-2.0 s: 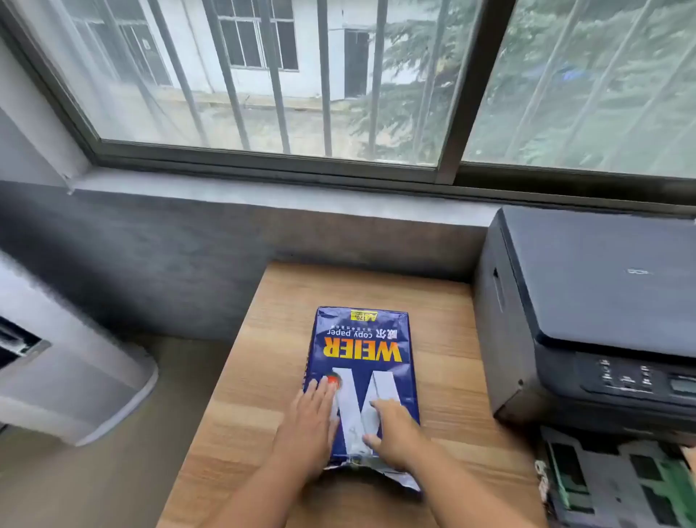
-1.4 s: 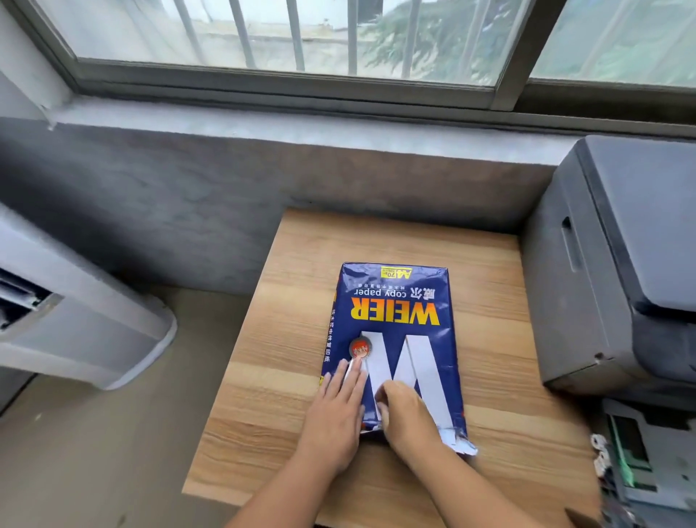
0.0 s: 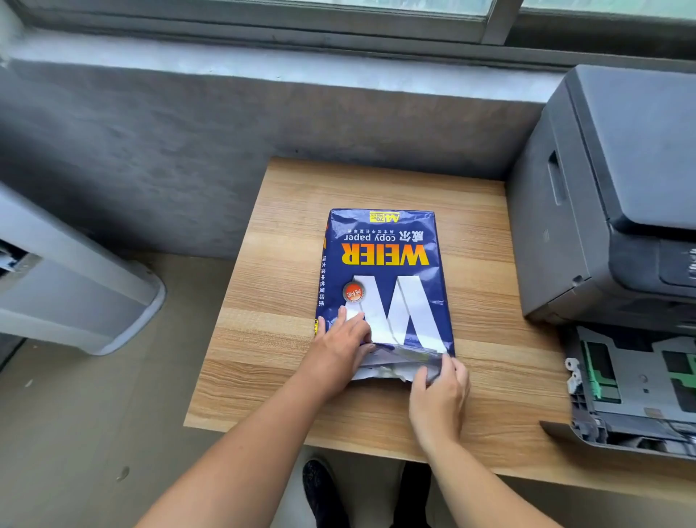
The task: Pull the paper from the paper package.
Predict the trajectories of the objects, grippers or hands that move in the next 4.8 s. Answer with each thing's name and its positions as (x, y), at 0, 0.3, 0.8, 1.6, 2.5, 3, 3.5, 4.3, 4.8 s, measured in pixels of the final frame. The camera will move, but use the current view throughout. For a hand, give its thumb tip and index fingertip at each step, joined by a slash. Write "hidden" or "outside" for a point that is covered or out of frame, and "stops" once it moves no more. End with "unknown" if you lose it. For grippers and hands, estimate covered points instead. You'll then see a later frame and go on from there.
stack of white paper sheets: hidden hidden hidden hidden (391, 390) (387, 420) (391, 406) (377, 452) (491, 446)
left hand: (373, 344)/(362, 343) (375, 345)/(364, 344) (372, 355)/(364, 339) (369, 355)/(361, 326) (365, 349)/(352, 309) (367, 352)/(357, 315) (373, 361)/(365, 319) (370, 349)/(352, 312) unknown
right hand: (426, 370)/(441, 357) (432, 360)/(447, 352) (438, 359)/(440, 353) (433, 355)/(432, 361) (441, 422)/(446, 398) (436, 430)/(429, 411) (445, 406)/(441, 373) (426, 502)/(434, 435) unknown

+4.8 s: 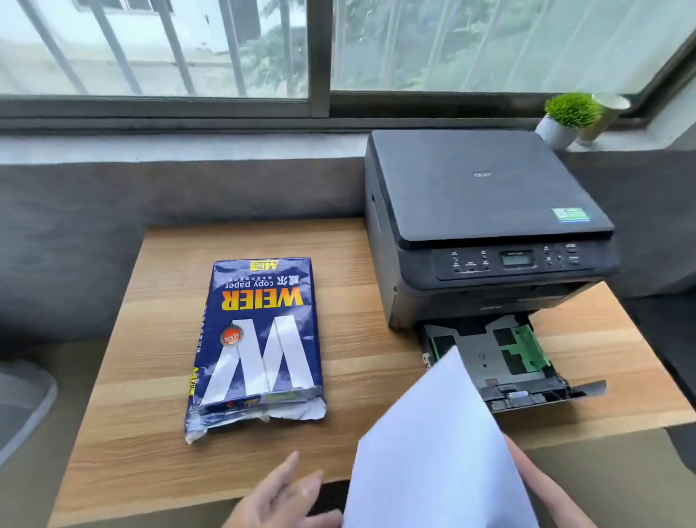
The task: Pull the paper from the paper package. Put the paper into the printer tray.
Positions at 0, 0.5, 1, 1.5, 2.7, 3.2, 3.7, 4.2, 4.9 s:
stack of white paper sheets: (358, 446) (446, 415) (520, 388) (525, 385) (492, 359) stops

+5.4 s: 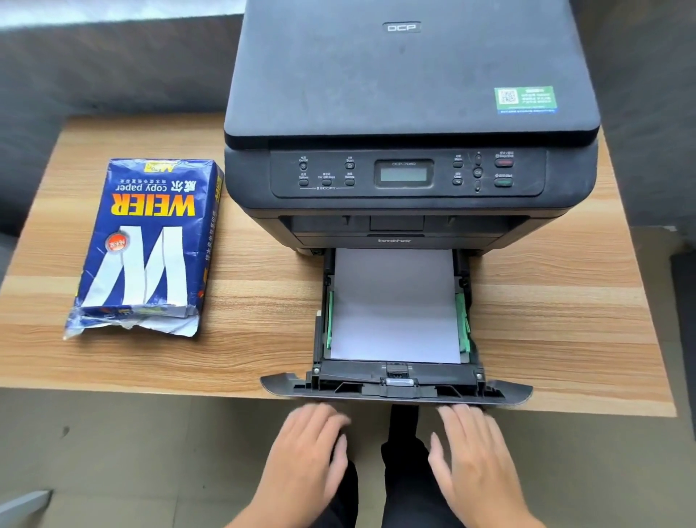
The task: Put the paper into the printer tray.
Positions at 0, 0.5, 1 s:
stack of white paper sheets: (395, 304) (395, 268) hidden
black printer paper tray with green guides: (396, 326) (396, 285) (391, 254)
left hand: (343, 443)/(346, 428) (352, 380)/(343, 332) (347, 308)/(341, 261)
right hand: (442, 441)/(444, 414) (413, 375)/(431, 328) (414, 320)/(427, 261)

